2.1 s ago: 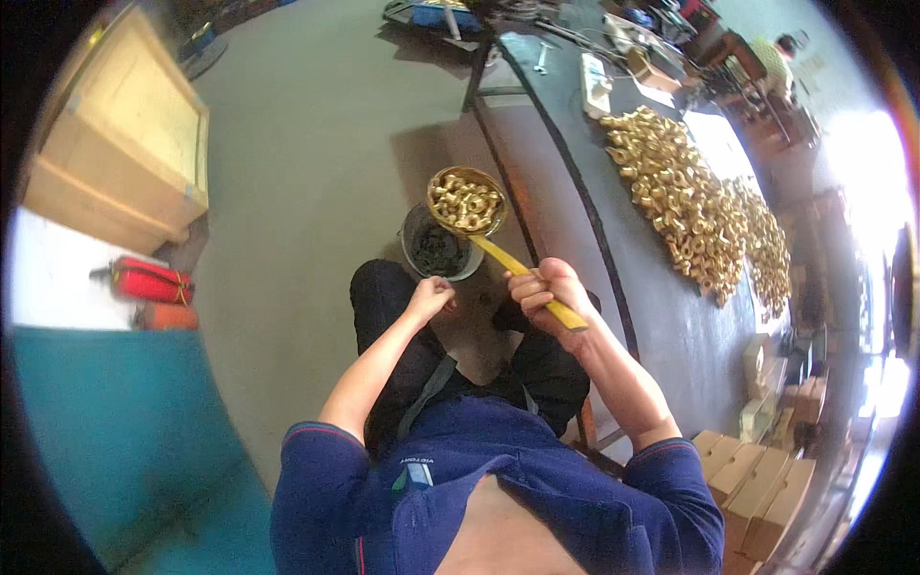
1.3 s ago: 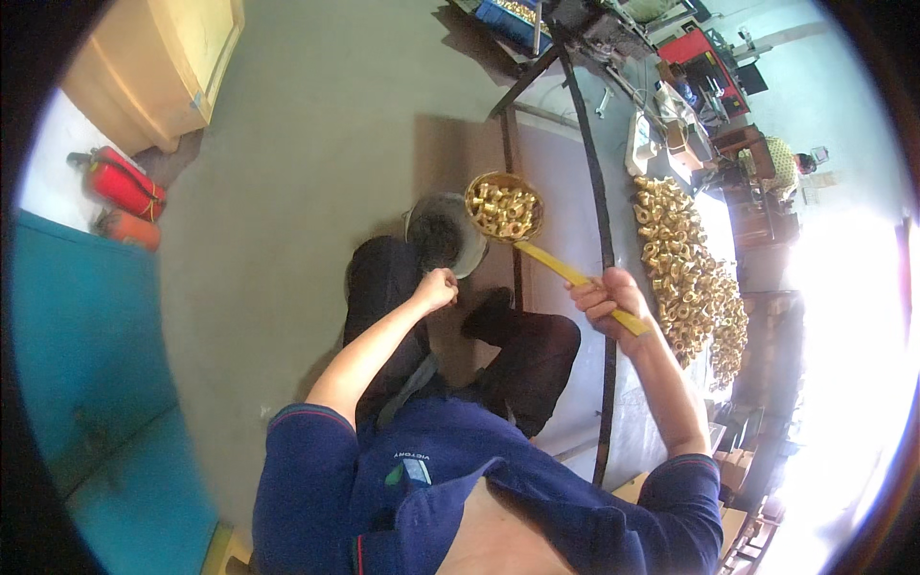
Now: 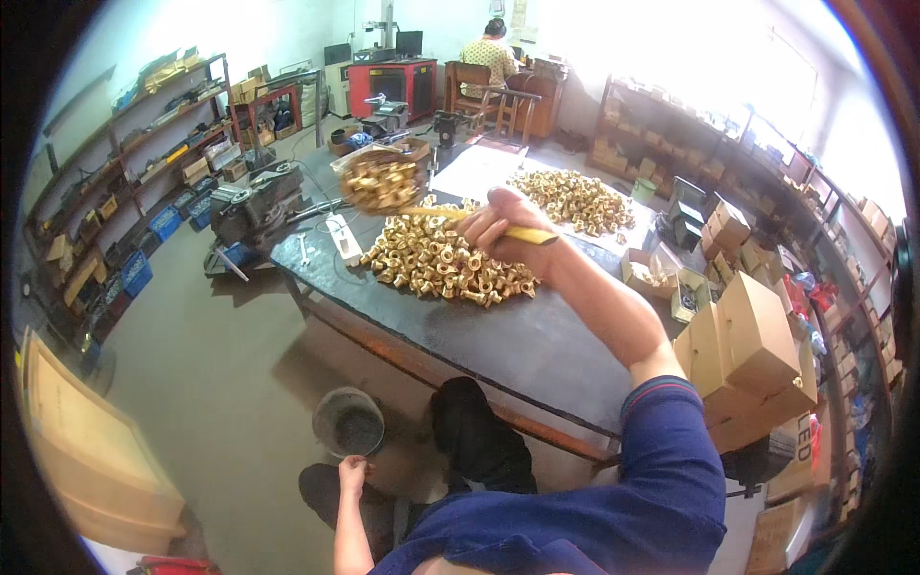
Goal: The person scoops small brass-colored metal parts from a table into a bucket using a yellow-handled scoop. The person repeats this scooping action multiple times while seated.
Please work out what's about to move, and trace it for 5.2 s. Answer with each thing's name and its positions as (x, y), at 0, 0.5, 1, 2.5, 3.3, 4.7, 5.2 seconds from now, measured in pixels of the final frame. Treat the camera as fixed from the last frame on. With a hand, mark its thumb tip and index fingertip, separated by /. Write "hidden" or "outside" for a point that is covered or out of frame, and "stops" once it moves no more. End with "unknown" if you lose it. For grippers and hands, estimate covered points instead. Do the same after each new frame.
yellow-handled wire scoop: (420, 210) (540, 160) (565, 160) (529, 183) (540, 184) (518, 172) (510, 168)
batch of brass fittings: (381, 183) (530, 154) (556, 155) hidden hidden hidden hidden
right hand: (481, 201)/(475, 216) (560, 162)/(563, 161) (568, 181)/(562, 178) (557, 240)/(562, 241) (558, 254)/(559, 254) (528, 214)/(532, 212) (522, 200)/(524, 201)

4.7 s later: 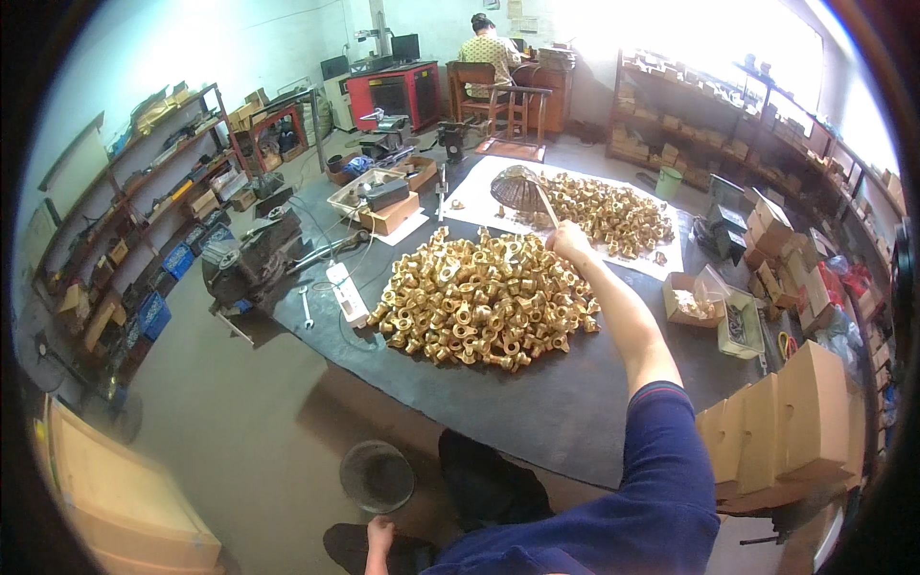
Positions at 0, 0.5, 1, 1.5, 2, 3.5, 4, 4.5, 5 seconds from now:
yellow-handled wire scoop: (529, 196) (520, 194) (449, 296) (343, 486) (364, 486) (470, 469) (489, 487) (500, 503) (508, 503)
bunch of brass fittings: hidden hidden hidden hidden hidden (575, 304) (591, 327) (590, 357) (598, 356)
left hand: (388, 526)/(387, 521) (394, 526)/(393, 522) (386, 481)/(383, 472) (367, 498)/(378, 491) (382, 506)/(394, 503) (459, 506)/(473, 501) (477, 524)/(491, 518) (499, 531)/(513, 526) (504, 536)/(520, 530)
right hand: (545, 245)/(550, 242) (537, 231)/(540, 231) (477, 397)/(459, 391) (387, 556)/(377, 557) (399, 557)/(391, 556) (572, 267)/(561, 259) (582, 295)/(576, 287) (607, 331)/(607, 316) (632, 291)/(632, 275)

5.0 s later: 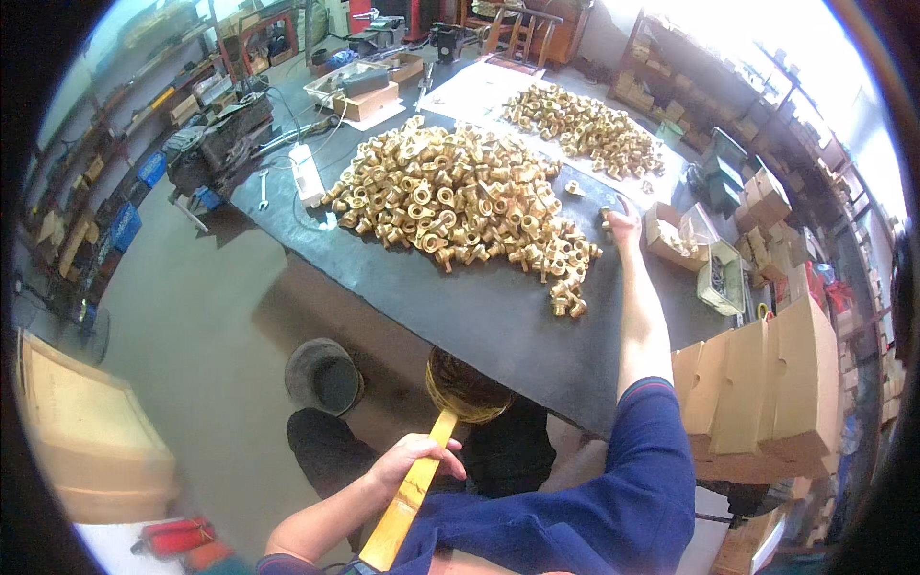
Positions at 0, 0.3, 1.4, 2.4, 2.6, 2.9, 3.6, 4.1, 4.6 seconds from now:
yellow-handled wire scoop: (450, 413) (450, 415) (459, 424) (452, 421) (444, 422) (447, 415) (439, 409) (435, 418) (432, 419)
bunch of brass fittings: (569, 273) (563, 269) (540, 302) (482, 384) (471, 395) (474, 382) (467, 380) (460, 386) (458, 386)
handful of brass fittings: hidden hidden (532, 273) (532, 273) (532, 273) (532, 273) (515, 295) (478, 339) (452, 388)
left hand: (441, 452)/(461, 448) (443, 454)/(461, 449) (465, 442)/(474, 450) (465, 440)/(475, 445) (453, 443)/(467, 446) (455, 433)/(463, 443) (444, 424)/(451, 437) (448, 433)/(454, 444) (448, 434)/(461, 441)
right hand: (615, 212)/(618, 196) (587, 235)/(576, 219) (553, 300)/(554, 278) (482, 397)/(477, 384) (503, 386)/(491, 367) (584, 240)/(589, 212) (543, 276)/(535, 251) (524, 312)/(526, 292) (487, 366)/(489, 347)

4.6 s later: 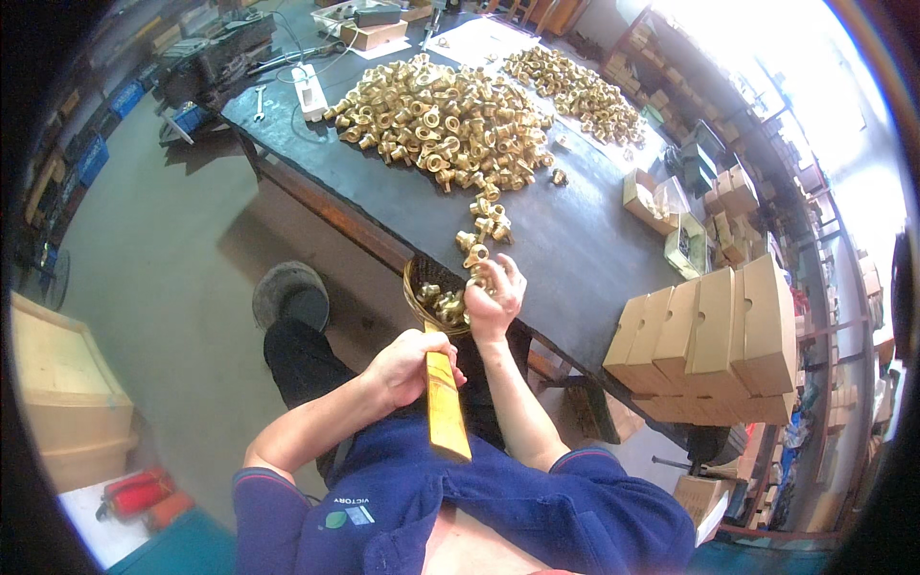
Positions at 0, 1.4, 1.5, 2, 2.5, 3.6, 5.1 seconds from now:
yellow-handled wire scoop: (433, 325) (418, 311) (412, 309) (414, 315) (420, 316) (396, 321) (367, 316)
bunch of brass fittings: (447, 303) (429, 281) (423, 280) (426, 286) (431, 289) (401, 286) (368, 281)
handful of brass fittings: hidden (490, 207) (487, 207) (483, 219) (469, 241) hidden hidden
left hand: (450, 340)/(459, 350) (433, 321)/(435, 336) (429, 318)/(432, 335) (430, 328)/(440, 337) (442, 327)/(450, 338) (413, 330)/(416, 346) (391, 323)/(394, 339)
right hand: (478, 285)/(483, 266) (514, 192)/(508, 170) (510, 198)/(503, 177) (507, 212)/(499, 184) (488, 232)/(480, 216) (456, 197)/(457, 164) (392, 286)/(375, 274)

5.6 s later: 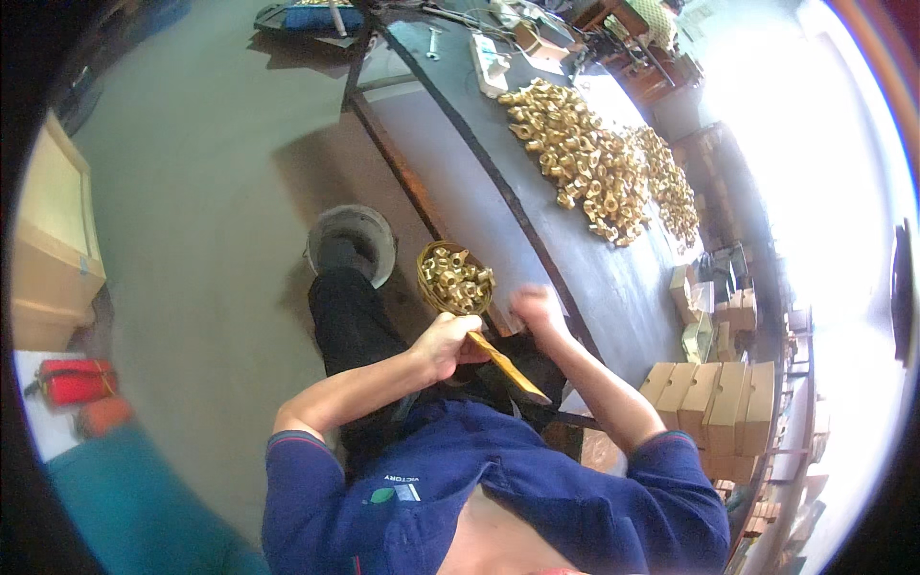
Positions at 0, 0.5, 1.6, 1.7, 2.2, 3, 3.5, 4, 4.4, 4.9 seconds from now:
yellow-handled wire scoop: (460, 312) (415, 291) (377, 269) (370, 271) (363, 271) (365, 281) (362, 270) (363, 271) (359, 272) (368, 273)
bunch of brass fittings: (456, 277) (394, 255) (360, 240) (353, 245) (347, 248) (353, 266) (348, 249) (342, 251) (343, 252) (352, 249)
single brass fitting: hidden hidden (391, 177) (391, 177) (391, 177) (395, 180) (369, 174) (352, 251) hidden hidden
left hand: (481, 321)/(480, 331) (453, 301)/(453, 310) (407, 292)/(407, 297) (400, 293)/(400, 299) (397, 295)/(399, 299) (406, 306)/(406, 309) (402, 293)/(403, 299) (404, 295)/(408, 300) (404, 297)/(410, 300) (400, 289)/(406, 301)
right hand: (516, 306)/(508, 310) (470, 319)/(448, 321) (414, 321)/(405, 313) (403, 315)/(397, 310) (411, 260)/(410, 262) (394, 202)/(397, 195) (376, 190)/(376, 187) (363, 263)/(363, 258) (400, 293)/(393, 291) (426, 278)/(416, 275)

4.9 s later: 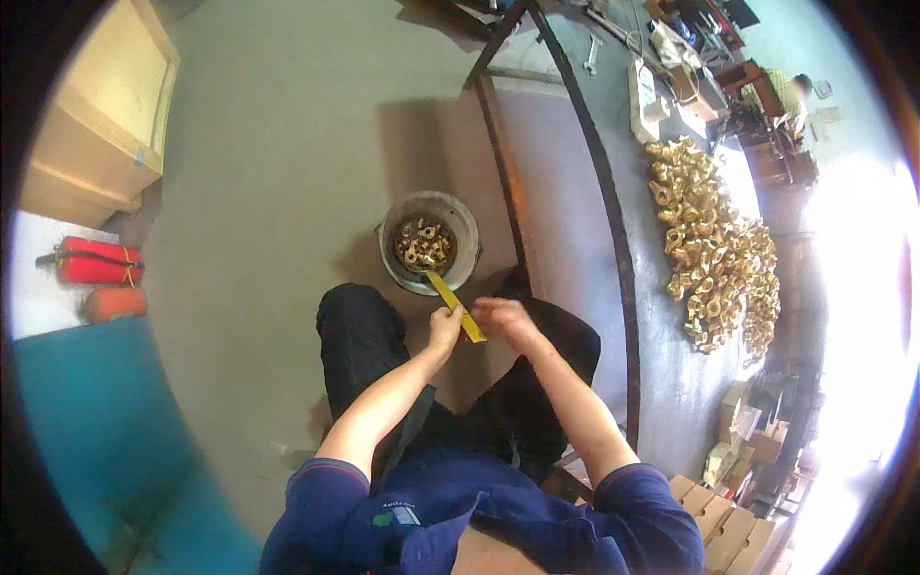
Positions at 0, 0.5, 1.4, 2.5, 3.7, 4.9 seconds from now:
yellow-handled wire scoop: (433, 275) (436, 273) (436, 269) (448, 285) (463, 279) (466, 284)
gray metal bucket: (428, 243) (428, 243) (428, 243) (436, 261) (445, 275) (448, 279)
bunch of brass fittings: (424, 243) (430, 243) (430, 240) (436, 252) (439, 265) (444, 265)
left hand: (461, 304)/(462, 319) (454, 308)/(455, 317) (408, 224)/(403, 215) (399, 237)/(397, 230) (413, 248)/(413, 242) (419, 252)/(419, 246)
right hand: (494, 309)/(484, 299) (556, 337)/(556, 313) (448, 299)/(438, 301) (462, 334)/(461, 337) (489, 325)/(492, 323) (488, 323)/(492, 320)

